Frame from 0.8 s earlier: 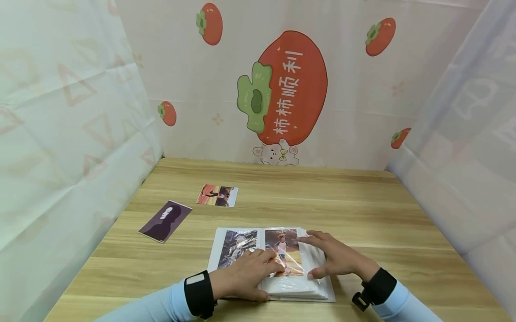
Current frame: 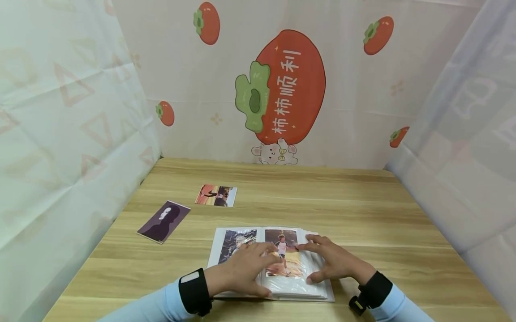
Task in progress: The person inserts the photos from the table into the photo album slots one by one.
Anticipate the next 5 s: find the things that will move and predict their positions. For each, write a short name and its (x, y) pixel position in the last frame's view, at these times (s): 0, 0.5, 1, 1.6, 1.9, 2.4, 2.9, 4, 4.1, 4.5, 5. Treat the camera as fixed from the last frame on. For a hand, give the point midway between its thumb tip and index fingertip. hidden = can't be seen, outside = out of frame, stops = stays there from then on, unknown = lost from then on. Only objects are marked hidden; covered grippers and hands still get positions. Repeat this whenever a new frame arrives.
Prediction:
purple portrait photo: (164, 221) (164, 221) (164, 221) (168, 222) (168, 222) (166, 222) (165, 226) (161, 222) (162, 220) (175, 211) (205, 208)
left hand: (274, 277) (226, 218) (186, 206) (160, 219) (158, 225) (156, 225) (155, 228) (148, 214) (150, 212) (164, 203) (192, 202)

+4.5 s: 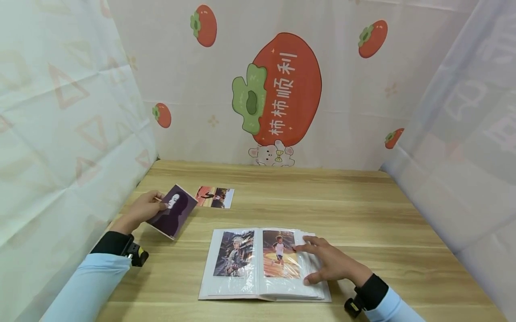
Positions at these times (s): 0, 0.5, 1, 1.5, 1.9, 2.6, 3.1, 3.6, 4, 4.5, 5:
purple portrait photo: (173, 212) (202, 208) (224, 212) (251, 225) (262, 232) (273, 238) (273, 238) (283, 233) (306, 230) (323, 236) (323, 241)
left hand: (161, 205) (189, 203) (211, 208) (238, 220) (249, 227) (259, 234) (259, 235) (263, 240) (270, 265) (275, 285) (277, 285)

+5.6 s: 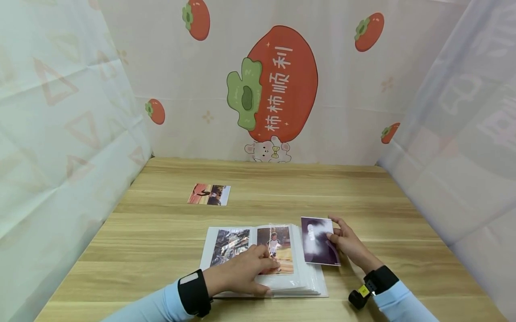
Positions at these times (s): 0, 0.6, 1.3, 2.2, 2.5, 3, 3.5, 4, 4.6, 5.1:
purple portrait photo: (319, 241) (334, 241) (336, 245) (333, 238) stops
photo of a running child: (275, 250) (275, 250) (275, 250) (275, 250) (275, 250) (275, 250) (275, 246) (263, 234) hidden hidden
left hand: (273, 280) (273, 282) (273, 282) (273, 282) (273, 282) (273, 281) (272, 268) (263, 270) (243, 251) (226, 250)
right hand: (326, 226) (339, 226) (343, 230) (305, 259) (304, 262) unknown

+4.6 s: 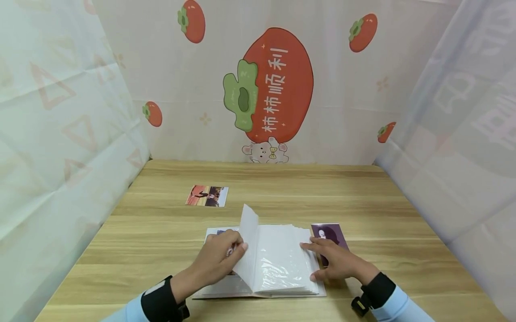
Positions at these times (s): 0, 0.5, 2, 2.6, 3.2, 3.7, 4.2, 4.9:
purple portrait photo: (331, 236) (331, 236) (331, 236) (331, 236) (333, 245) (334, 245) (334, 246) (336, 253)
left hand: (240, 251) (224, 250) (212, 268) stops

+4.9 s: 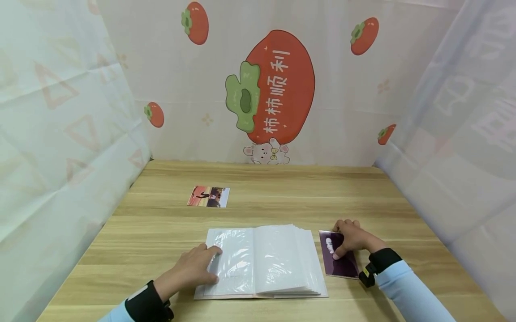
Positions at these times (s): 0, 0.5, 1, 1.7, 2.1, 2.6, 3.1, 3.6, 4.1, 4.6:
purple portrait photo: (339, 254) (339, 254) (338, 250) (336, 234) (329, 215) (306, 204) (278, 197) (254, 201) (254, 203) (248, 204)
right hand: (332, 246) (334, 235) (333, 230) (338, 217) (335, 201) (315, 193) (290, 191) (266, 194) (265, 198) (261, 200)

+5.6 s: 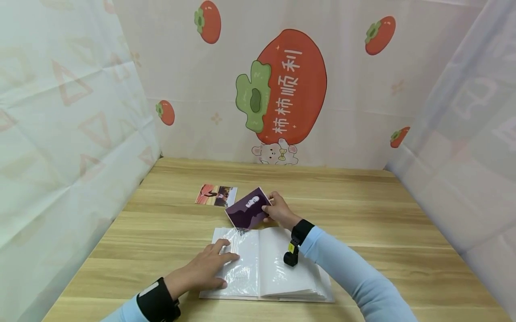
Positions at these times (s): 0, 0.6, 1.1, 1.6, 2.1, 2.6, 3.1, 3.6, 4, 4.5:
purple portrait photo: (249, 210) (250, 214) (244, 223) (241, 231) (241, 233) (241, 238) (239, 248) (238, 254) stops
right hand: (261, 204) (259, 202) (252, 208) (246, 215) (247, 218) (246, 223) (246, 229) (245, 231) (244, 226) (265, 228)

